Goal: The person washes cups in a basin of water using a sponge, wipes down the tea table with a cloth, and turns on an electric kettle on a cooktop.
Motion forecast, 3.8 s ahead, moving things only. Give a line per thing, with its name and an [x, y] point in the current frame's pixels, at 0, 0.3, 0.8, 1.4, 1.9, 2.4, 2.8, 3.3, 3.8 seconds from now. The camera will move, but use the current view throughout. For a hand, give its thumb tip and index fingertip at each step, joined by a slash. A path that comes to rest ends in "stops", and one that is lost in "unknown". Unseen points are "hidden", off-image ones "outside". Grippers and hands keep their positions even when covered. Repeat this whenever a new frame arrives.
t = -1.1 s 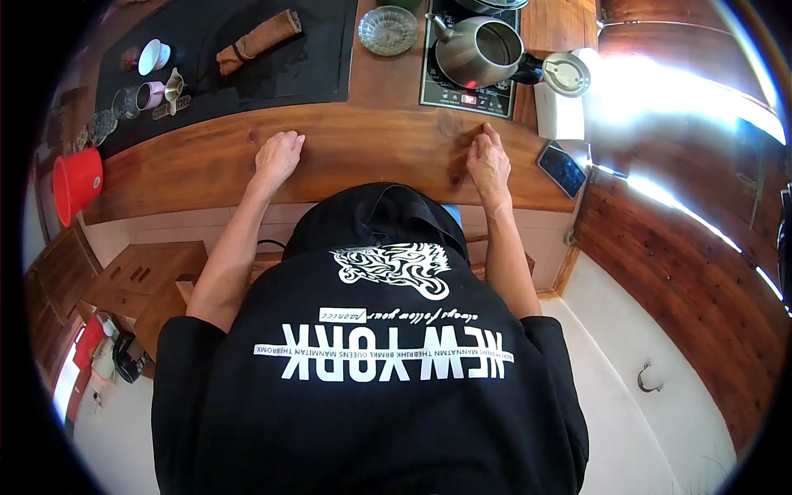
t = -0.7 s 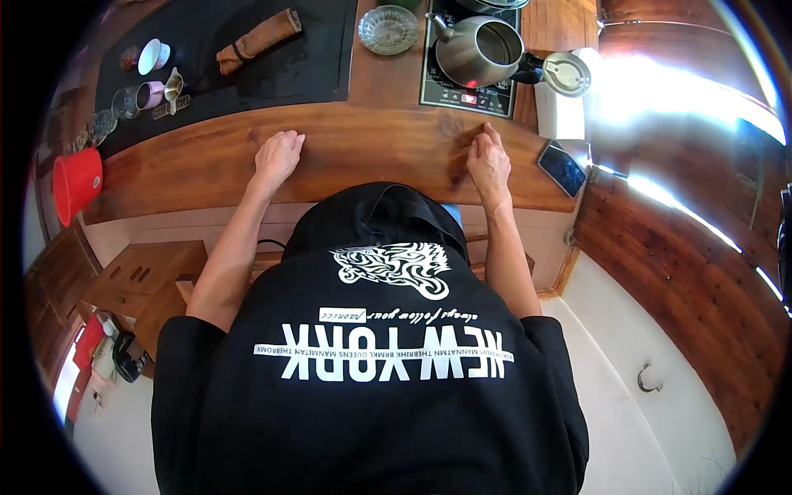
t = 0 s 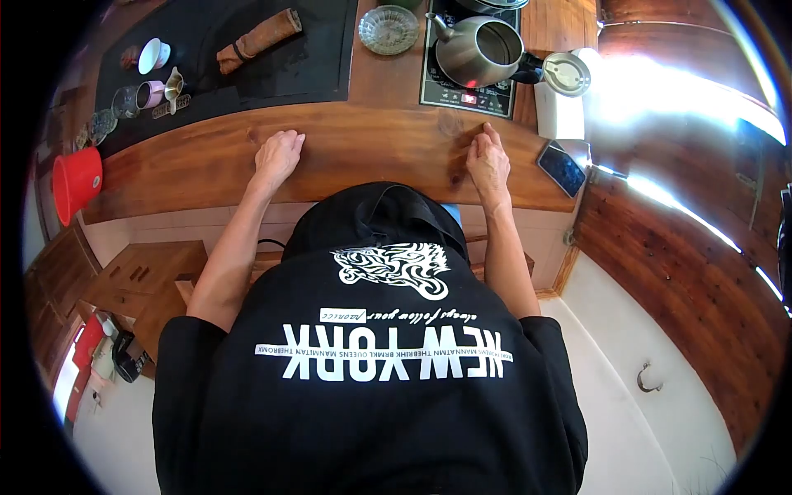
left hand: [301, 136]/[291, 145] [301, 136]/[291, 145] [301, 136]/[292, 144] [301, 136]/[292, 144] [301, 136]/[292, 145] [300, 136]/[291, 145] [300, 137]/[292, 146] [301, 138]/[292, 145] [250, 62]/[248, 29]
right hand: [474, 141]/[477, 142] [474, 142]/[477, 142] [474, 142]/[478, 143] [473, 141]/[477, 144] [473, 142]/[476, 144] [473, 142]/[475, 145] [456, 138]/[478, 104] [440, 149]/[445, 134] [473, 242]/[478, 233]

